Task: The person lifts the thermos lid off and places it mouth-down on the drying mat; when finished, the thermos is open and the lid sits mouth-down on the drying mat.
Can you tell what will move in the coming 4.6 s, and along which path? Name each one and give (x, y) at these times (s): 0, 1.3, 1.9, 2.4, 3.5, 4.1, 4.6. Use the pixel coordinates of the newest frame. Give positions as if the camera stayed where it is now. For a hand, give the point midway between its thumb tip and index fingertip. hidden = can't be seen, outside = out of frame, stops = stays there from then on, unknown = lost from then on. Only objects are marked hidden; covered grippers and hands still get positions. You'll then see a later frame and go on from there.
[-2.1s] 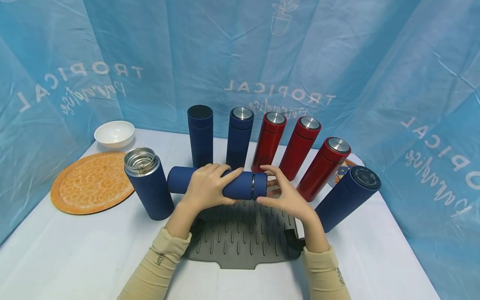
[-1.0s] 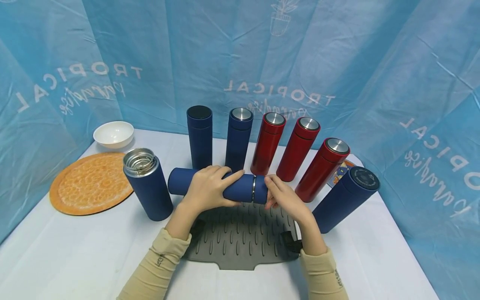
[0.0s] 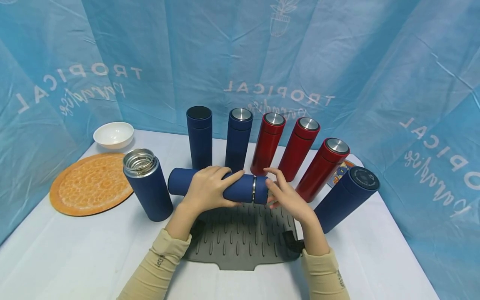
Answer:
blue thermos body: (210, 185) (205, 166) (191, 160) (187, 161) (170, 153) stops
blue lid with black top: (262, 190) (278, 180) (276, 181) (275, 182) (267, 184) (238, 178) (224, 184)
left hand: (236, 188) (221, 163) (197, 153) (187, 151) (163, 139) stops
right hand: (258, 175) (271, 178) (269, 179) (267, 180) (260, 180) (228, 177) (216, 182)

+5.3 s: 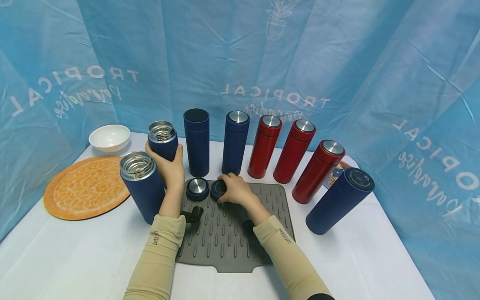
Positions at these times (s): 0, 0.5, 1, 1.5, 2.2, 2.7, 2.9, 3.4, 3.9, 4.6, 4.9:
blue thermos body: (198, 150) (198, 150) (198, 150) (198, 150) (198, 150) (198, 150) (203, 149) (203, 149) (208, 149) (222, 163) (226, 171)
blue lid with black top: (197, 119) (197, 119) (197, 119) (197, 119) (197, 119) (197, 119) (196, 120) (196, 119) (195, 120) (205, 132) (216, 143)
left hand: (159, 142) (159, 143) (160, 143) (178, 148) (202, 144) (194, 135) (192, 134) (193, 136) (195, 135) (205, 149) (212, 158)
right hand: (213, 189) (222, 182) (250, 183) (266, 186) (272, 191) stops

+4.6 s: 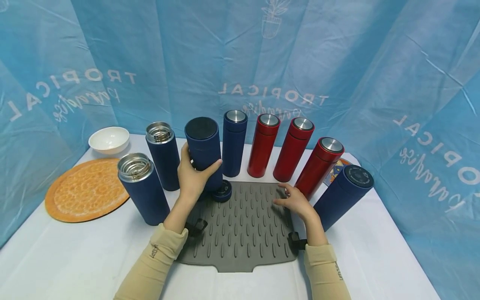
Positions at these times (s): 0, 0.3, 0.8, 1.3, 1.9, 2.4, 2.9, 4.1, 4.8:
blue thermos body: (207, 163) (213, 170) (216, 177) (217, 182) (218, 186) (216, 186) (217, 188) (212, 185) (213, 186)
blue lid with black top: (202, 133) (214, 143) (246, 164) (263, 183) (265, 187) (265, 189) stops
left hand: (203, 150) (210, 158) (225, 171) (235, 183) (238, 187) (237, 187) (236, 189) stops
right hand: (271, 192) (271, 192) (269, 176) (264, 173) (257, 178) (256, 182) (255, 184) (259, 178) (255, 187)

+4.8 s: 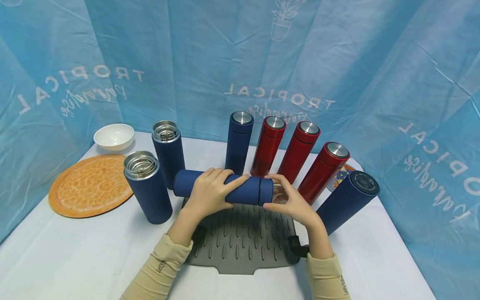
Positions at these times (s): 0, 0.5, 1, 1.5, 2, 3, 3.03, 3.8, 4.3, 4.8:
right hand: (259, 189) (263, 184) (263, 180) (261, 186) (263, 183) (260, 188) (260, 188) (262, 185) (261, 184) (267, 188)

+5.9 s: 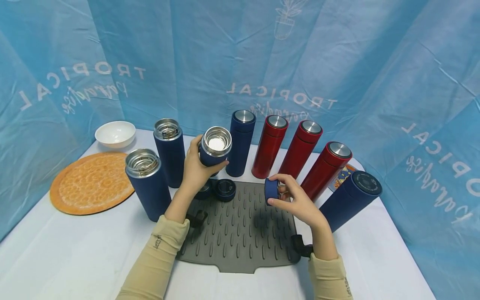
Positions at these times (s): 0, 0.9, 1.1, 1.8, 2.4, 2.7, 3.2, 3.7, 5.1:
blue thermos body: (212, 155) (210, 153) (209, 153) (210, 148) (209, 144) (210, 143) (209, 144) (210, 144) hidden
blue lid with black top: (271, 191) (269, 192) (269, 193) (268, 194) (268, 193) (264, 191) (251, 185) (246, 189) (247, 191)
right hand: (265, 190) (262, 191) (261, 191) (260, 192) (259, 191) (254, 190) (241, 181) (238, 187) (265, 181)

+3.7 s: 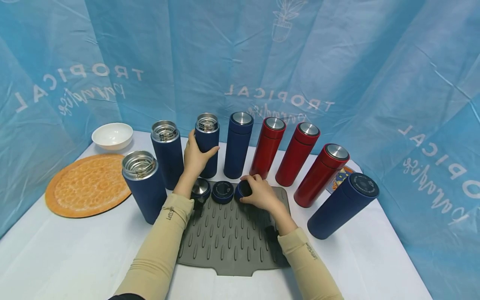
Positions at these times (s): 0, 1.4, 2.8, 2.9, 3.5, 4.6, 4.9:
right hand: (236, 189) (263, 183) (272, 191) stops

